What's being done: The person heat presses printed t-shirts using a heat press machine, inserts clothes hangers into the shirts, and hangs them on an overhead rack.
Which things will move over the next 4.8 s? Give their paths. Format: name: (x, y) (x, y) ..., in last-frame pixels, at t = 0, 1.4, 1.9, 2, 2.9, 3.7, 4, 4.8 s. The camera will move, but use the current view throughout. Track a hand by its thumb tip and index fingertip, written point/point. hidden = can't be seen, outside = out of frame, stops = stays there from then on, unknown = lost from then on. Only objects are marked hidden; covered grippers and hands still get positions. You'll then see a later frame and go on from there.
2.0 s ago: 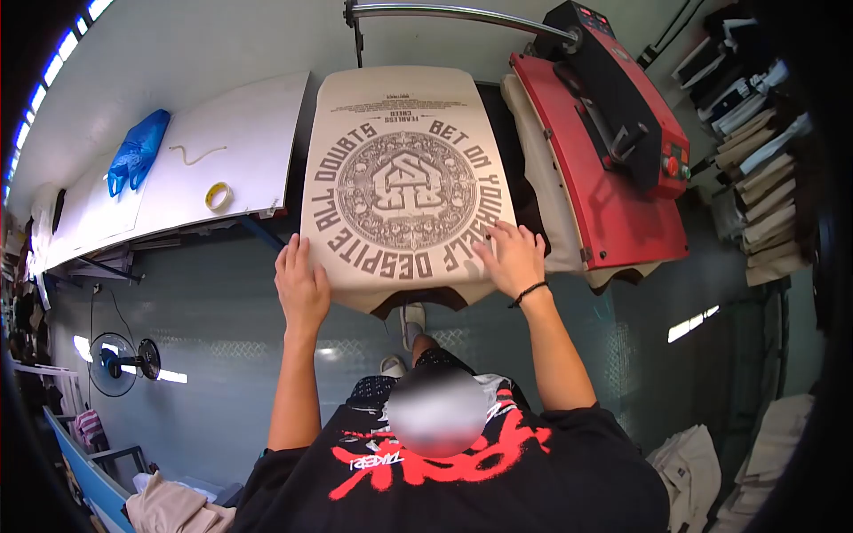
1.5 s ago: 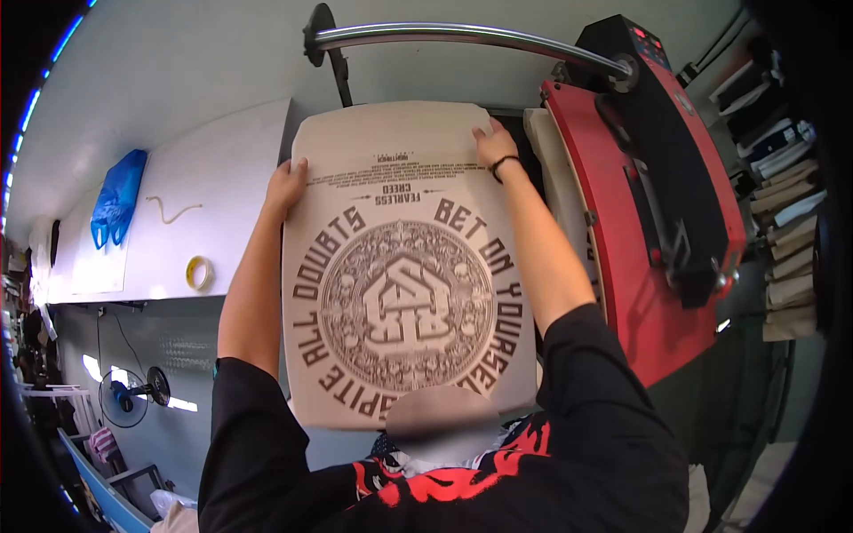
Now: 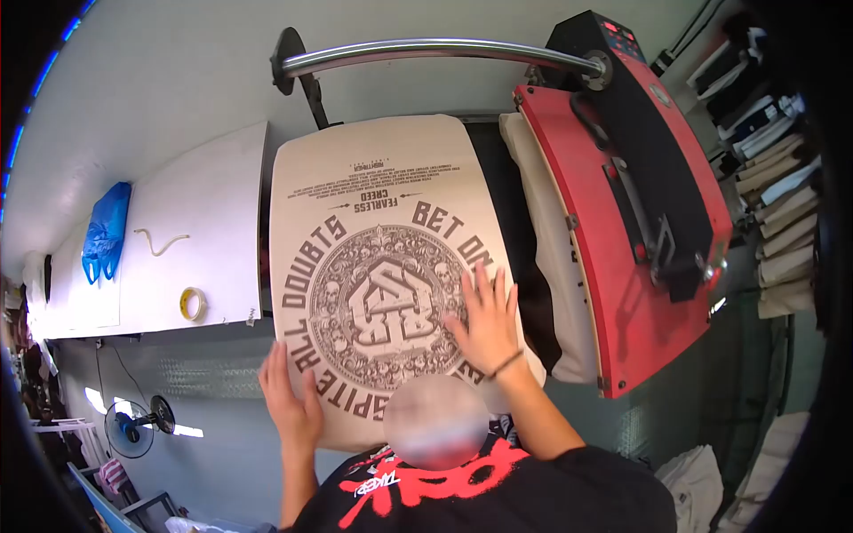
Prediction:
beige printed t-shirt with brown trim: (388, 282) (557, 369) stops
beige printed t-shirt with brown trim: (557, 260) (557, 260) (557, 260) (557, 260) (557, 260) (557, 260) (557, 260) (630, 265)
red and black heat press head: (629, 213) (619, 239) (555, 330) (563, 345) (514, 295) (484, 301) (489, 310) (268, 95)
green clothes hanger: hidden hidden hidden hidden (620, 373) (621, 386) (622, 391) (644, 416)
left hand: (306, 373)/(282, 346) (340, 449)/(319, 433) (306, 466)/(296, 453) (314, 475)/(311, 467) (687, 278)/(685, 248) (629, 275)/(632, 245) (620, 272)/(614, 237) (592, 457)/(599, 444)
right hand: (448, 317)/(469, 274) (681, 220)/(681, 255) (649, 448)/(651, 405) (588, 504)/(576, 488) (606, 446)/(606, 439) (607, 368)/(608, 355) (616, 389)/(613, 383) (638, 415)/(635, 410)

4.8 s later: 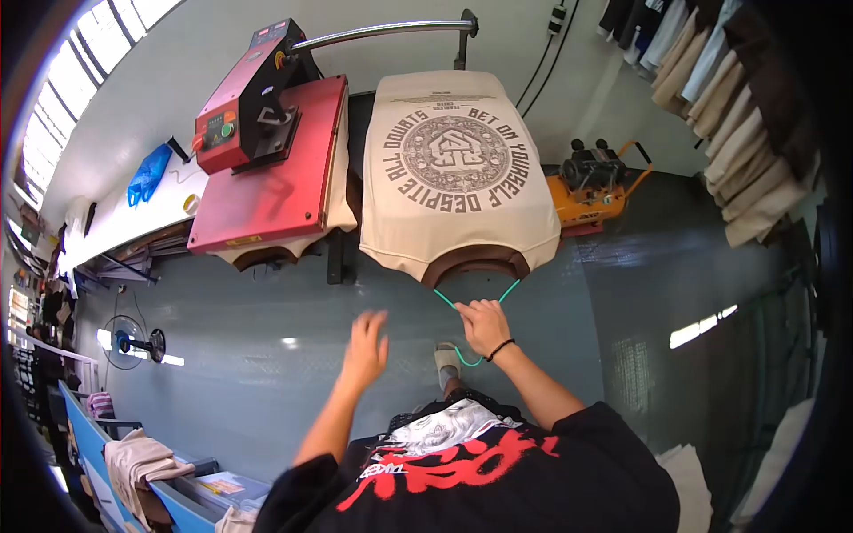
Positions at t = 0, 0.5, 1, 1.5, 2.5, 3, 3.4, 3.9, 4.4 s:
beige printed t-shirt with brown trim: (456, 163) (452, 173) (464, 159) (482, 47) (708, 56) (712, 32) (719, 59) (726, 98) (726, 98)
green clothes hanger: (476, 320) (489, 330) (503, 314) (569, 21) hidden hidden hidden hidden hidden
left hand: (386, 342)/(383, 317) (390, 366)/(376, 340) (411, 274)/(415, 263) (453, 56)/(463, 56) (658, 21)/(655, 6) (688, 114)/(681, 102) unknown
right hand: (464, 316)/(458, 307) (479, 326)/(471, 317) (489, 309)/(479, 302) (584, 13)/(562, 19) unknown

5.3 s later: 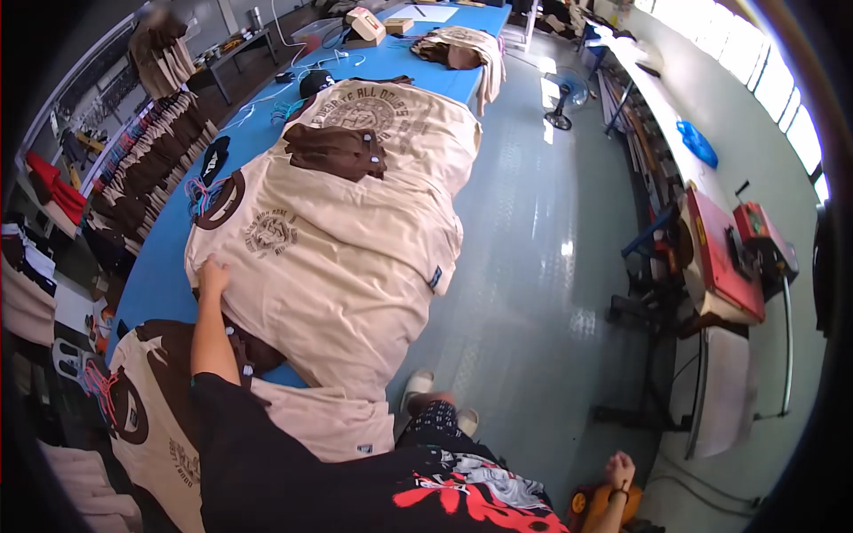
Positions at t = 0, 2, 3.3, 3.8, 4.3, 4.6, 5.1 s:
beige printed t-shirt with brown trim: (327, 260) (736, 272) (680, 435) (667, 439) (744, 382) (698, 373) (705, 391)
right hand: (614, 458)/(613, 455) (582, 352)/(571, 339) (662, 488)/(663, 480) (619, 498)/(622, 490) (689, 394)/(700, 379) (625, 438)/(627, 437) (654, 510)/(659, 505)

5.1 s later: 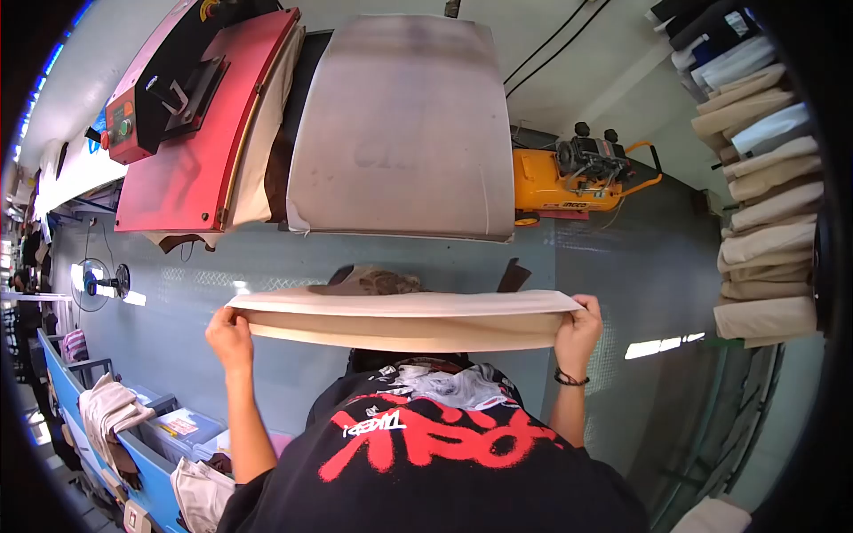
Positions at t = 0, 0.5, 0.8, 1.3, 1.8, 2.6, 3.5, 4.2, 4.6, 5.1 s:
beige printed t-shirt with brown trim: (407, 317) (409, 328) (421, 224) (410, 178) (418, 161) (411, 172) (408, 144) (412, 148) (406, 168) hidden
left hand: (239, 320)/(241, 310) (271, 318)/(253, 287) (275, 179)/(281, 166) (309, 106)/(307, 96) (327, 36)/(317, 41) (342, 15)/(330, 8) (302, 215)/(283, 191) (360, 29)/(347, 19) (351, 17)/(346, 19) unknown
right hand: (571, 310)/(566, 300) (540, 345)/(550, 312) (550, 190)/(529, 184) (527, 116)/(519, 98) (505, 38)/(510, 44) (489, 38)/(494, 37) (479, 224)/(498, 194) (486, 51)/(495, 37) (481, 25)/(485, 26) unknown

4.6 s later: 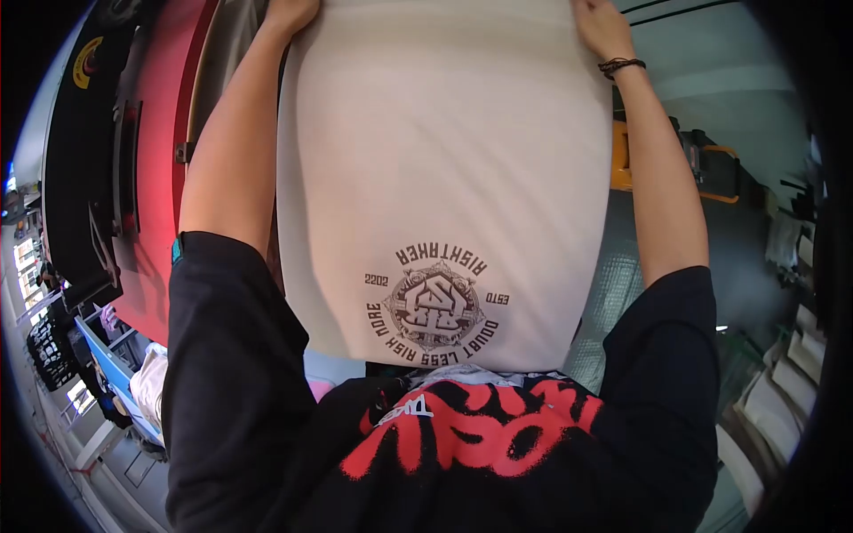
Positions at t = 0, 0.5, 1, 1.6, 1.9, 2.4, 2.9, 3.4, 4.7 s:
beige printed t-shirt with brown trim: (440, 187) hidden hidden (442, 239) stops
red and black heat press head: (120, 153) (120, 153) (120, 153) (120, 153) (120, 153) (120, 153) (120, 153) (120, 153) (155, 171)

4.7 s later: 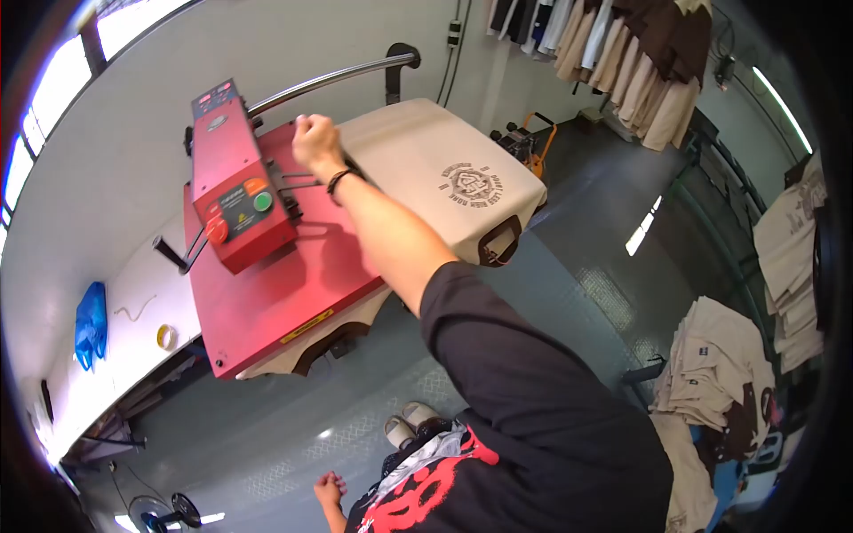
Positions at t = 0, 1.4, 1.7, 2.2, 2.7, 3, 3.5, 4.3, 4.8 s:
beige printed t-shirt with brown trim: (327, 340) (327, 340) (327, 340) (327, 340) (232, 275) (231, 279) (214, 299) (231, 277) (230, 276)
red and black heat press head: (267, 227) (306, 178) (335, 152) (349, 144) (348, 144) (345, 149) (353, 145) (341, 139) (339, 138)
purple clothes hanger: hidden (295, 382) (289, 390) (295, 390) (283, 377) (302, 392) (285, 406) (299, 395) (297, 394)
left hand: (332, 474)/(334, 473) (310, 396)/(311, 379) (297, 400)/(300, 387) (301, 400)/(305, 386) (306, 412)/(317, 400) (328, 442)/(344, 437) (323, 457)/(332, 443) (319, 451)/(324, 444) (314, 450)/(319, 443)
right hand: (302, 114)/(304, 134) (306, 143)/(312, 138) (332, 140)/(333, 135) (359, 136)/(364, 121) (367, 134)/(373, 116) (369, 132)/(377, 115) (362, 125)/(374, 108) (369, 105)/(376, 115) (374, 108)/(380, 114)

